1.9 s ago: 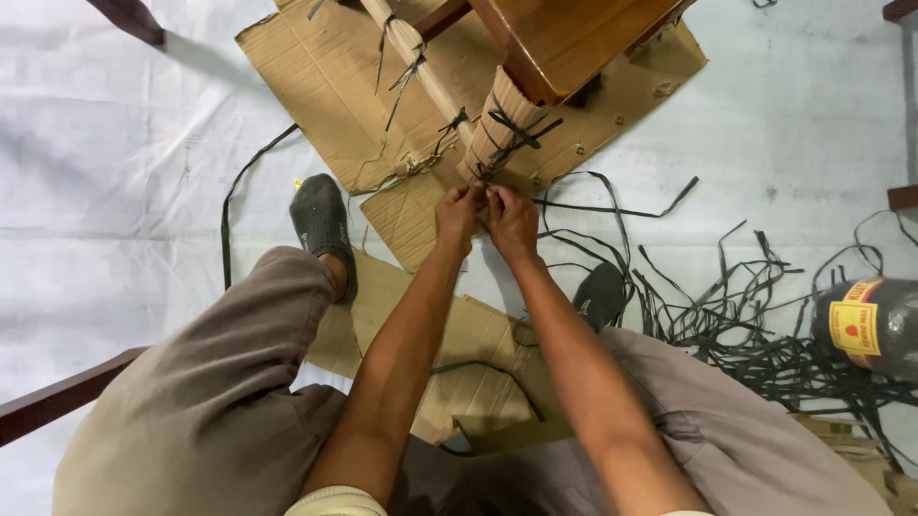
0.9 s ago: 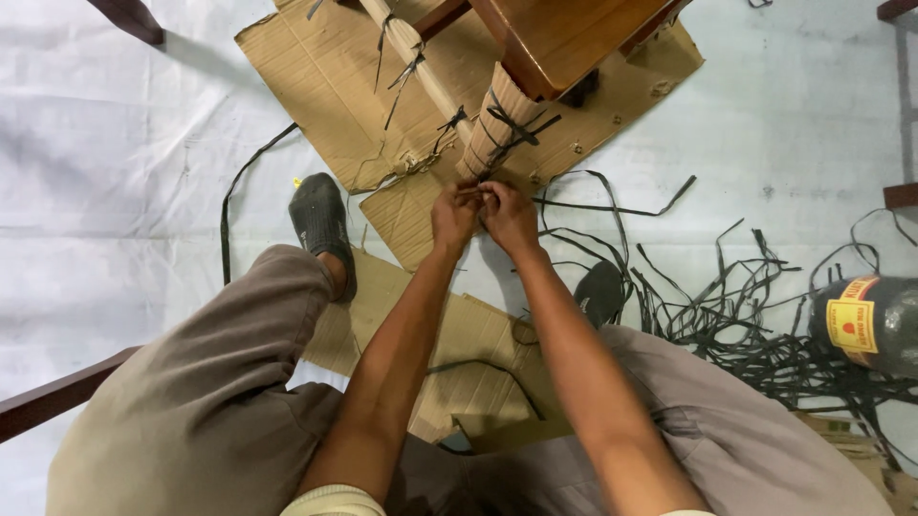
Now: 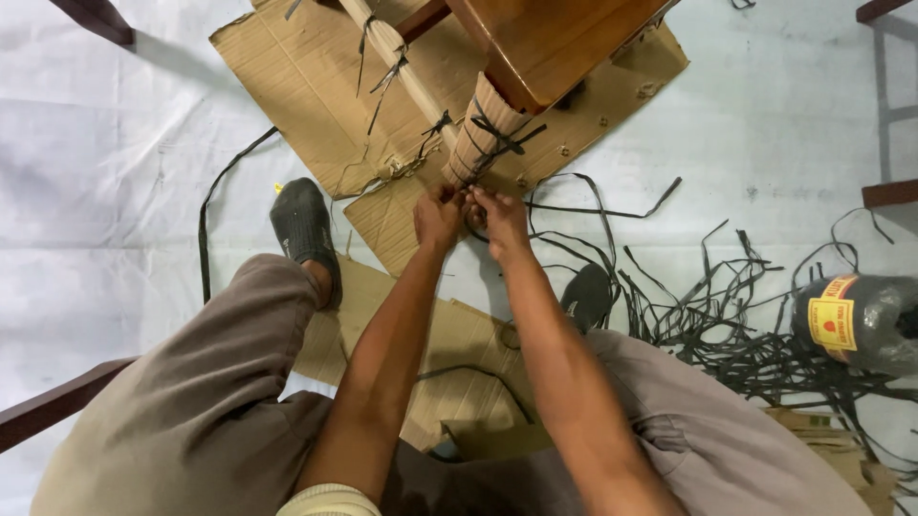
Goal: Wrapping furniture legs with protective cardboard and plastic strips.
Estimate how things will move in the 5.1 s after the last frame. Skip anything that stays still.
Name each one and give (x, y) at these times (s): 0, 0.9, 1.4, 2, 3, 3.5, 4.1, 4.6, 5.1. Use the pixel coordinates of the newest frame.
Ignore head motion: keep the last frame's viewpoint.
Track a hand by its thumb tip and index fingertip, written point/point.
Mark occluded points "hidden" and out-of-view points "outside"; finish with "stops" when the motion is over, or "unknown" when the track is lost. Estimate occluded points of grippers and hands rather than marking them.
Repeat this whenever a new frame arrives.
short black plastic strip: (463, 189) (484, 186) (544, 219) (603, 277) hidden hidden hidden hidden hidden
black plastic strip: hidden hidden hidden hidden hidden (682, 301) (559, 266) (510, 271) (494, 277)
left hand: (461, 192)/(455, 190) (463, 214)/(456, 210) (481, 247)/(481, 240) (534, 284)/(533, 278) (550, 319)/(549, 313) (548, 313)/(548, 307) (545, 269)/(549, 266) (482, 238)/(482, 247) (468, 240)/(468, 243)
right hand: (475, 190)/(470, 190) (505, 174)/(490, 172) (567, 211)/(552, 211) (619, 270)/(609, 264) (678, 311)/(690, 310) (678, 306)/(679, 300) (573, 280)/(575, 266) (524, 296)/(529, 300) (512, 303)/(526, 305)

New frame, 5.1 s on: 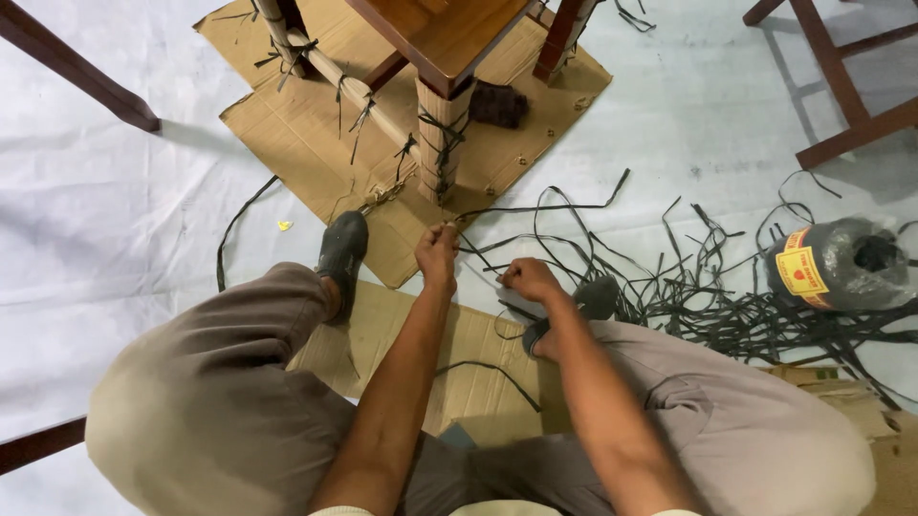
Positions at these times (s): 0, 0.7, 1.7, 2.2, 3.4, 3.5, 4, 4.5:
black plastic strip: (479, 257) (474, 248) (446, 212) (406, 214) hidden hidden hidden hidden
left hand: (451, 225)/(452, 229) (461, 234)/(462, 237) (446, 222)/(445, 211) (390, 225)/(394, 223) (424, 210)/(426, 206) (426, 210)/(428, 209) (423, 205)/(426, 207) (429, 196)/(427, 192)
right hand: (499, 279)/(512, 281) (482, 253)/(479, 256) (509, 227)/(506, 231) (559, 176)/(564, 181) (465, 198)/(465, 182) (464, 197)/(465, 182) (471, 194)/(474, 177) (472, 196)/(476, 182)

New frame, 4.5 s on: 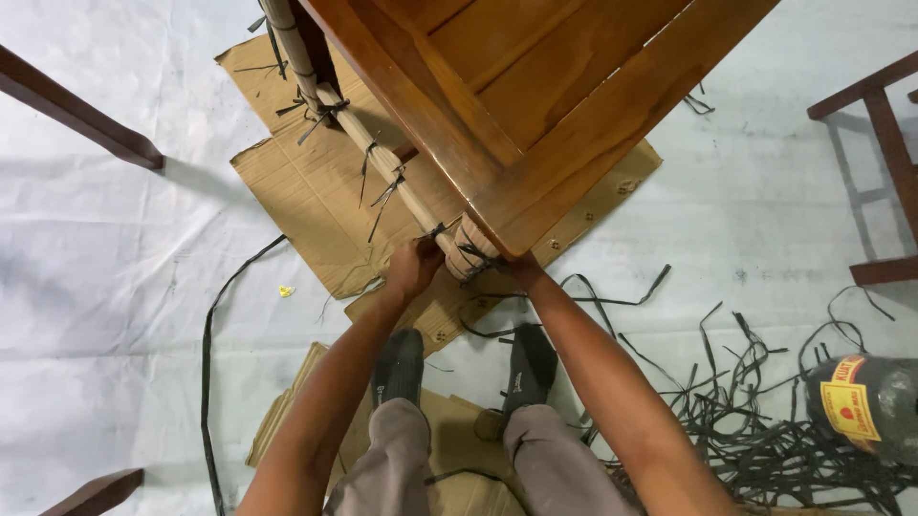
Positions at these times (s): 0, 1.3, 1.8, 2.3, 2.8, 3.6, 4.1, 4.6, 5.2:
black plastic strip: hidden (464, 257) (462, 262) (469, 261) (466, 266) (462, 286) stops
left hand: (444, 252)/(442, 245) (439, 268)/(440, 268) (444, 272)/(444, 278) (450, 281)/(448, 289) (456, 289)/(451, 294) (462, 296)/(462, 297) (458, 300)/(454, 308) (464, 307)/(466, 312) (452, 298)/(449, 299)
right hand: (490, 249)/(494, 232) (491, 269)/(493, 268) (489, 272)/(487, 270) (496, 263)/(500, 264) (487, 276)/(487, 265) (463, 319)/(472, 318) (479, 283)/(477, 274) (460, 292)/(461, 282) (471, 295)/(461, 285)

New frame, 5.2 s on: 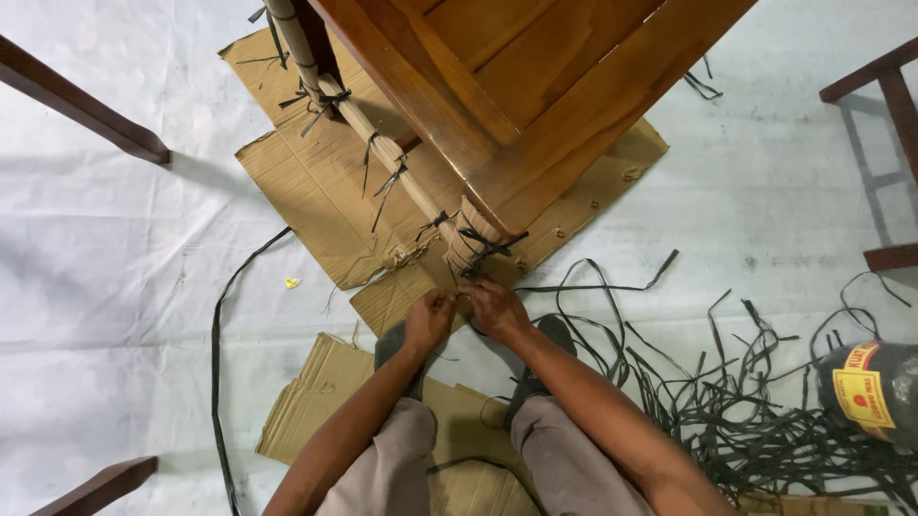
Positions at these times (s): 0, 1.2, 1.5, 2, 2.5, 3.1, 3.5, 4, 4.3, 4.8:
left hand: (452, 300)/(449, 300) (451, 293)/(458, 281) (459, 294)/(458, 288) (446, 286)/(442, 287) (444, 284)/(435, 241) (442, 283)/(441, 271) (439, 290)/(452, 272) (437, 294)/(452, 276) stops
right hand: (471, 297)/(462, 287) (462, 285)/(465, 279) (468, 290)/(467, 283) (470, 282)/(473, 273) (477, 278)/(474, 268) (483, 279)/(480, 267) (480, 278)/(478, 269) (486, 276)/(480, 264) (486, 282)/(484, 267) (483, 282)/(482, 268)

